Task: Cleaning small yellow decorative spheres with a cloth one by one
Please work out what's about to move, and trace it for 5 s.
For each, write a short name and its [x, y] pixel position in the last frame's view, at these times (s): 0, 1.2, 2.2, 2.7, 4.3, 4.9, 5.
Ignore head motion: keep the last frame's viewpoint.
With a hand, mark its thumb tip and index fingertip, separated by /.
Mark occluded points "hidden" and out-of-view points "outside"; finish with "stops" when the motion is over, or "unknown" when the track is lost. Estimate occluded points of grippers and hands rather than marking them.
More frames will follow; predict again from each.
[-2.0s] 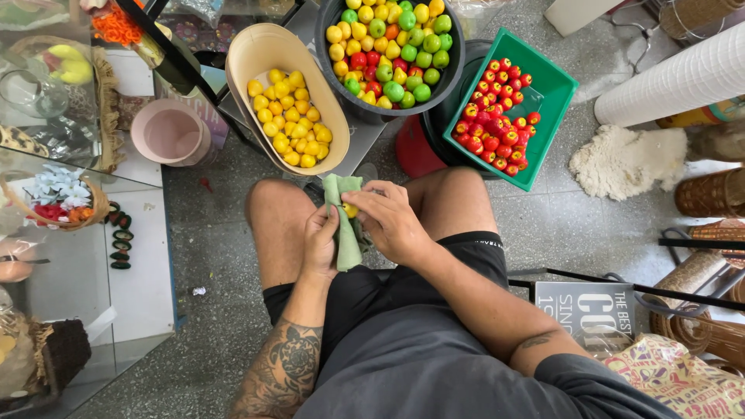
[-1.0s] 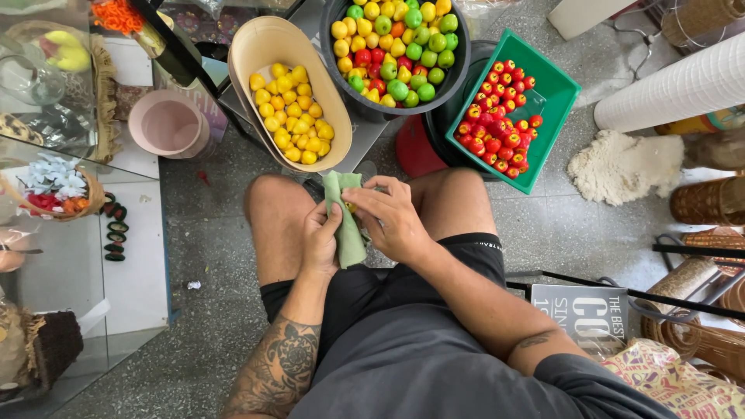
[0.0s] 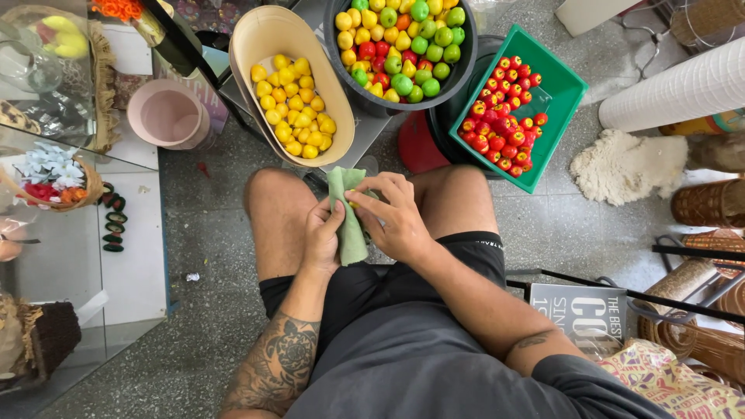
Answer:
light green cloth: [347, 215] [344, 214] [342, 214] [345, 212] [346, 196] [342, 198] [339, 197]
left hand: [343, 197]/[353, 198] [339, 195]/[350, 194] [336, 193]/[348, 195] [341, 193]/[350, 194] [295, 280]/[289, 234] [286, 272]/[294, 255] [285, 271]/[295, 258]

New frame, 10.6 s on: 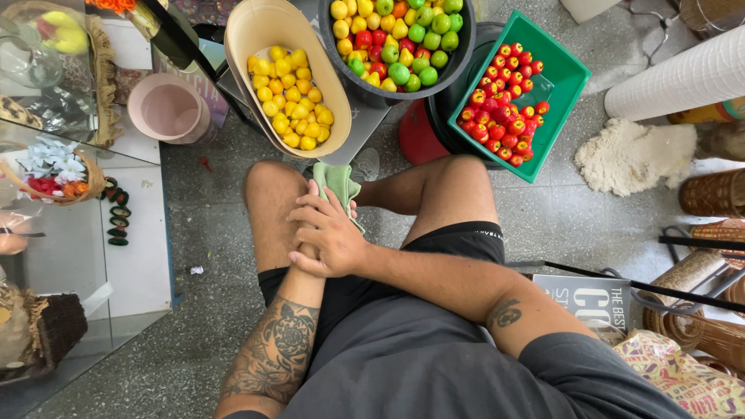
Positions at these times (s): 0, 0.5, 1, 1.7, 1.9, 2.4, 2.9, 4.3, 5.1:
light green cloth: [336, 186] [337, 186] [336, 187] [331, 198] [333, 202] [358, 194] [364, 186] [379, 173] [360, 215]
left hand: [291, 256]/[305, 253] [292, 255]/[305, 251] [292, 255]/[304, 251] [293, 237]/[299, 198] [289, 216]/[316, 178] [343, 190]/[357, 177] [340, 186]/[354, 172] [341, 183]/[338, 170] [298, 189]/[358, 176]

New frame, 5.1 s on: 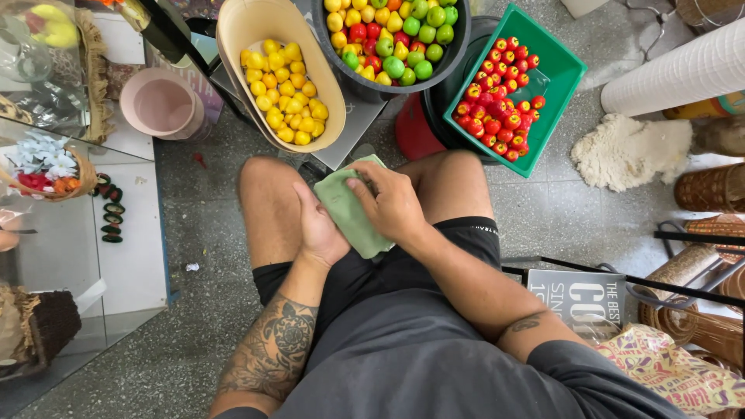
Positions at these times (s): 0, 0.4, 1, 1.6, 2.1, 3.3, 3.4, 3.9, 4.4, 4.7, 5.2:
light green cloth: [353, 209] [356, 205] [361, 204] [357, 195] [348, 192] stops
left hand: [290, 184]/[350, 170] [294, 184]/[354, 169] [361, 196]/[354, 168] [359, 190]/[355, 180] [355, 187]/[348, 180] [344, 181]/[329, 163] [346, 182]/[329, 162] [343, 181]/[342, 174] [332, 172]/[352, 176] [334, 176]/[344, 174] [335, 178]/[341, 175]
right hand: [348, 179]/[345, 168] [362, 168]/[366, 160] [362, 168]/[366, 157] [366, 166]/[370, 145] [358, 173]/[367, 152] [357, 171]/[361, 156] [355, 171]/[356, 157] [359, 167]/[354, 166] [359, 171]/[366, 155] [363, 166]/[368, 159] [364, 164]/[372, 161]

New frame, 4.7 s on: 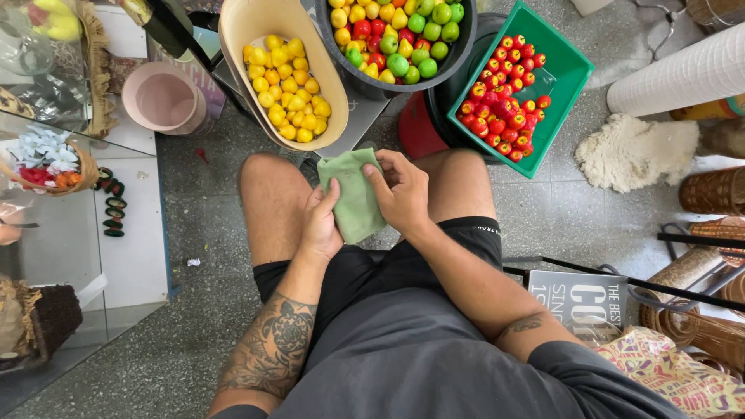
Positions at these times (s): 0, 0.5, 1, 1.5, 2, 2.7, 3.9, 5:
light green cloth: [352, 194] [351, 193] [348, 194] [339, 193] [335, 187] [342, 177] [370, 250] [390, 240]
small yellow decorative sphere: hidden hidden hidden hidden outside [367, 168] [388, 242] [408, 225]
left hand: [337, 174]/[347, 172] [337, 177]/[343, 173] [345, 179]/[352, 177] [330, 182]/[334, 173] [322, 176]/[327, 166] [329, 169]/[339, 160] [365, 234]/[365, 213] [399, 225]/[397, 210]
right hand: [366, 165]/[371, 158] [368, 163]/[376, 160] [359, 166]/[369, 153] [360, 27]/[363, 15] [336, 6]/outside [365, 181]/[365, 160] [390, 257]/[391, 242] [411, 233]/[410, 222]

